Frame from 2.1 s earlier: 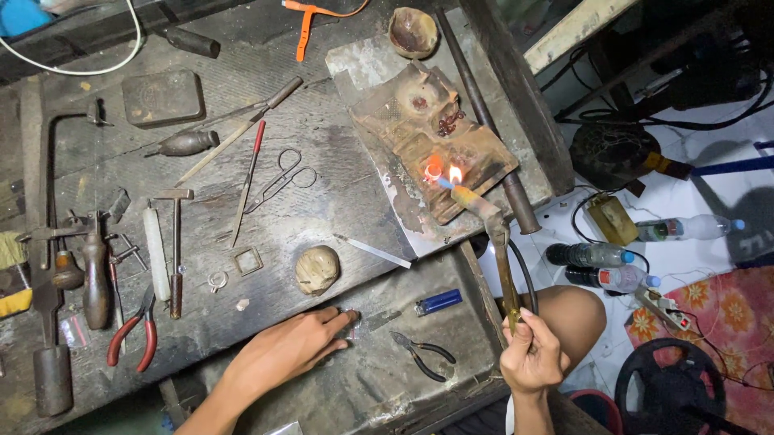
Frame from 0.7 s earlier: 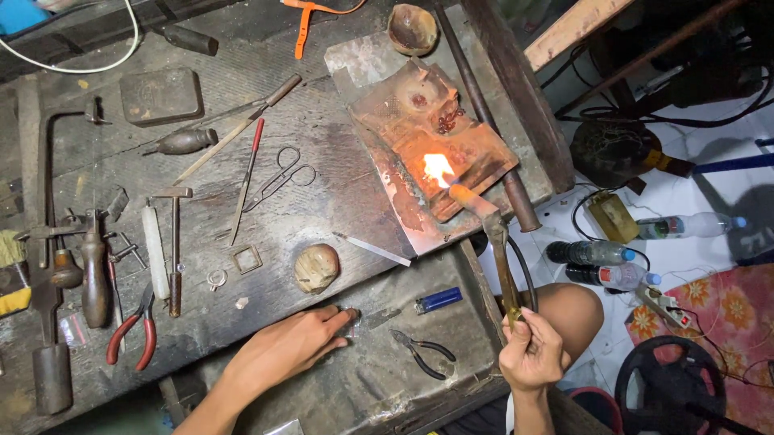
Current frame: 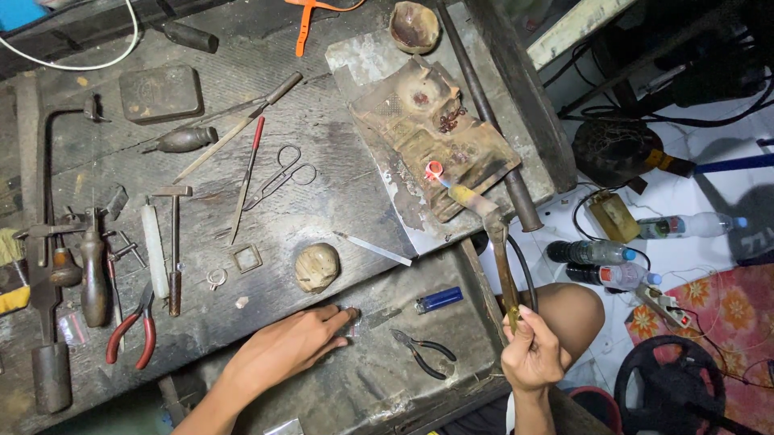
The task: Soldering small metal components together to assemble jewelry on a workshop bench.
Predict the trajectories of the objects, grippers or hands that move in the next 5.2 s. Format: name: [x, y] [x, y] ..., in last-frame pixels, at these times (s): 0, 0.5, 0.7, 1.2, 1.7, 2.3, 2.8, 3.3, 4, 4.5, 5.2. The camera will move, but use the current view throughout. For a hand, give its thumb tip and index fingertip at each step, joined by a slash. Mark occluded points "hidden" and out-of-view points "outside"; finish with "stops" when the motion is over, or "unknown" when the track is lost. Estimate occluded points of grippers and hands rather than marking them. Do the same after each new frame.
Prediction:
brass gas soldering torch: [501, 253] [503, 250] [505, 251] [501, 248] [498, 248] [503, 250] [501, 248] [501, 250] [498, 249] [549, 191] [512, 28]
left hand: [348, 343]/[346, 323] [348, 344]/[347, 322] [348, 343]/[347, 323] [348, 344]/[346, 324] [348, 343]/[348, 323] [346, 344]/[345, 328] [348, 344]/[343, 330] [348, 342]/[343, 331] [348, 343]/[344, 332] [357, 359]/[364, 330] [361, 365]/[369, 336]
right hand: [524, 318]/[529, 312] [528, 317]/[532, 309] [530, 318]/[535, 312] [527, 315]/[532, 309] [525, 314]/[529, 307] [528, 316]/[534, 311] [527, 315]/[532, 309] [527, 314]/[531, 309] [528, 313]/[530, 306] [573, 254]/[582, 261] [529, 73]/[541, 77]

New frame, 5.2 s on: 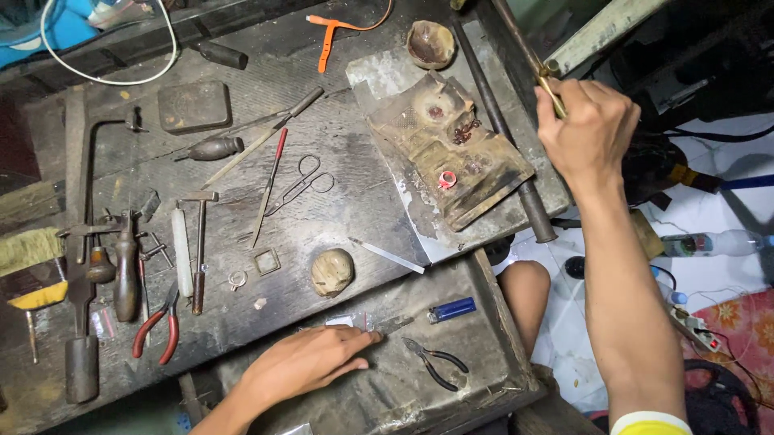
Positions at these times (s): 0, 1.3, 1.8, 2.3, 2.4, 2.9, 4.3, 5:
silver ring with setting: [447, 179] [447, 179] [447, 179] [447, 178] [449, 177] [459, 163] [444, 181] [441, 178]
metal tweezers: [389, 256] hidden [479, 197] [474, 200] [480, 199] [499, 172] [476, 175] [474, 163]
left hand: [371, 368]/[379, 340] [365, 364]/[368, 341] [366, 362]/[370, 339] [364, 360]/[368, 337] [364, 360]/[369, 335] [363, 358]/[366, 337] [360, 357]/[364, 335] [358, 357]/[364, 331]
right hand: [540, 86]/[552, 90] [457, 270]/[443, 239] [492, 211]/[492, 199] [479, 212]/[479, 200] [479, 205]/[483, 193] [505, 179]/[508, 174] [502, 167]/[486, 168] [489, 155]/[484, 152]

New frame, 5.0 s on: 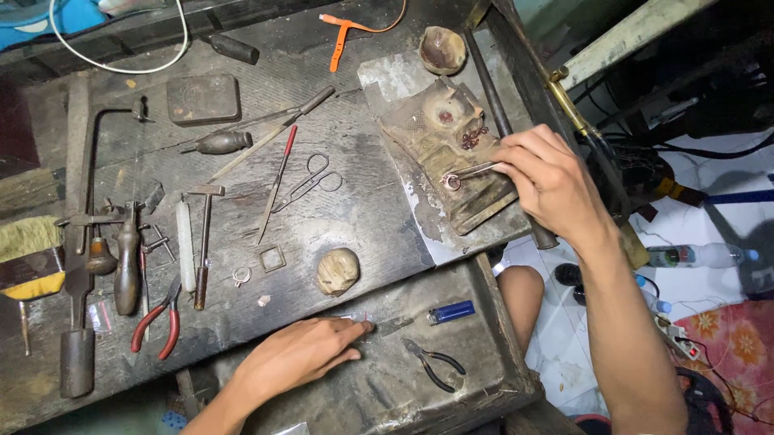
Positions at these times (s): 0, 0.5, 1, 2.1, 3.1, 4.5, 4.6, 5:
metal tweezers: [484, 168] [465, 244] [481, 215] [499, 165] [489, 169] [312, 317] [307, 318] [302, 319]
left hand: [362, 356]/[367, 330] [364, 358]/[366, 336] [362, 363]/[364, 340] [361, 360]/[364, 336] [361, 359]/[360, 339] [367, 386]/[353, 386] [365, 392]/[355, 398] [367, 397]/[357, 406]
right hand: [501, 161]/[496, 157] [472, 247]/[476, 243] [487, 224]/[487, 214] [521, 162]/[506, 155] [505, 160]/[503, 165] [320, 323]/[320, 316] [316, 321]/[316, 316] [311, 322]/[311, 317]

